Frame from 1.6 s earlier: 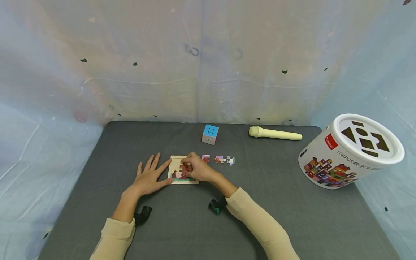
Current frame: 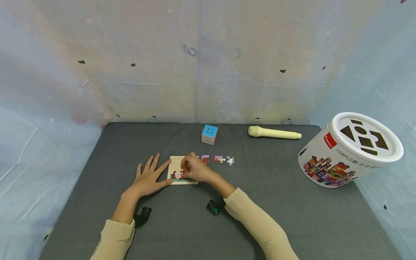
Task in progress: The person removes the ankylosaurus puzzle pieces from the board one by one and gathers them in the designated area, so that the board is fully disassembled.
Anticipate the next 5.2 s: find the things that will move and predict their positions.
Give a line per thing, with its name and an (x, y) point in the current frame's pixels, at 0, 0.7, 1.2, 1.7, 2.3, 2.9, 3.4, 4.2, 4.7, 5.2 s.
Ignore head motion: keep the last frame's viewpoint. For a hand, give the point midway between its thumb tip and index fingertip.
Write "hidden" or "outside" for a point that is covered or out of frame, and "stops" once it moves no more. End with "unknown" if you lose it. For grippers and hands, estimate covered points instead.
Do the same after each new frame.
reddish-brown puzzle piece: (184, 168) (184, 167) (189, 168) (212, 165) (220, 168) stops
right hand: (178, 172) (177, 173) (181, 170) (205, 168) (213, 169) (215, 168) (214, 170) stops

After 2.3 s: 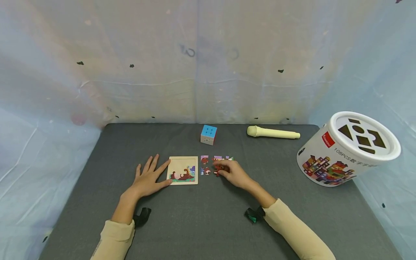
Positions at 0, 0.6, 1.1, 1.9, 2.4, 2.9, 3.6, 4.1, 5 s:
right hand: (212, 169) (214, 168) (213, 170) (213, 171) (213, 171) (213, 172) (213, 172) (195, 169) (185, 173)

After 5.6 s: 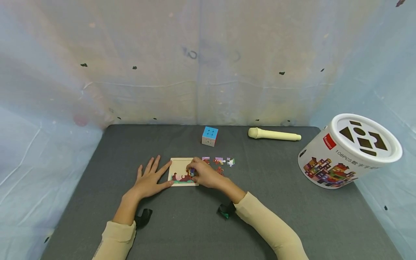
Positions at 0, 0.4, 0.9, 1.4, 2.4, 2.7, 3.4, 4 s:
purple and yellow puzzle piece: (192, 171) (193, 170) (202, 165) (227, 166) (233, 173) stops
right hand: (185, 176) (185, 172) (195, 165) (219, 165) (228, 172) stops

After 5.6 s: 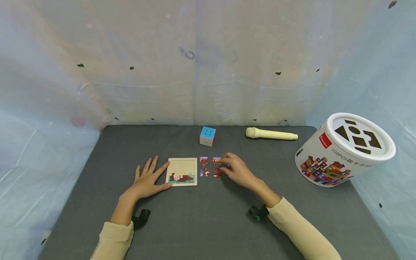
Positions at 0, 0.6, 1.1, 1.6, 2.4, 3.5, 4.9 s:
green and red corner puzzle piece: (172, 178) (172, 178) (172, 179) (172, 178) (173, 178) (179, 178) (205, 185)
right hand: (215, 167) (171, 176) (167, 178) (167, 178) (166, 178) (174, 173) (201, 183)

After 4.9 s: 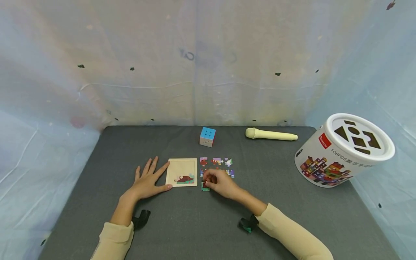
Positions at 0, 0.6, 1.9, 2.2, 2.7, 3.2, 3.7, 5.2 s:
right hand: (201, 184) (200, 187) (200, 186) (199, 187) (199, 187) (199, 188) (199, 188) (176, 181)

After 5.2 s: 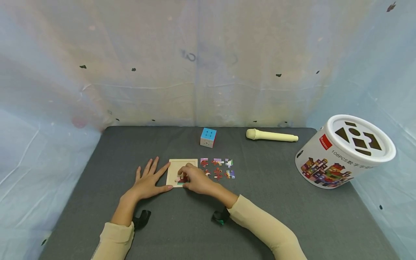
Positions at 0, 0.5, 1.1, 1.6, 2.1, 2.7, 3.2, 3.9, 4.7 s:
red and green edge puzzle piece: (182, 180) (181, 180) (181, 179) (181, 179) (181, 179) (183, 178) (192, 173) (214, 179) (219, 187)
right hand: (177, 181) (177, 182) (177, 180) (177, 179) (177, 178) (178, 173) (189, 167) (210, 176) (214, 185)

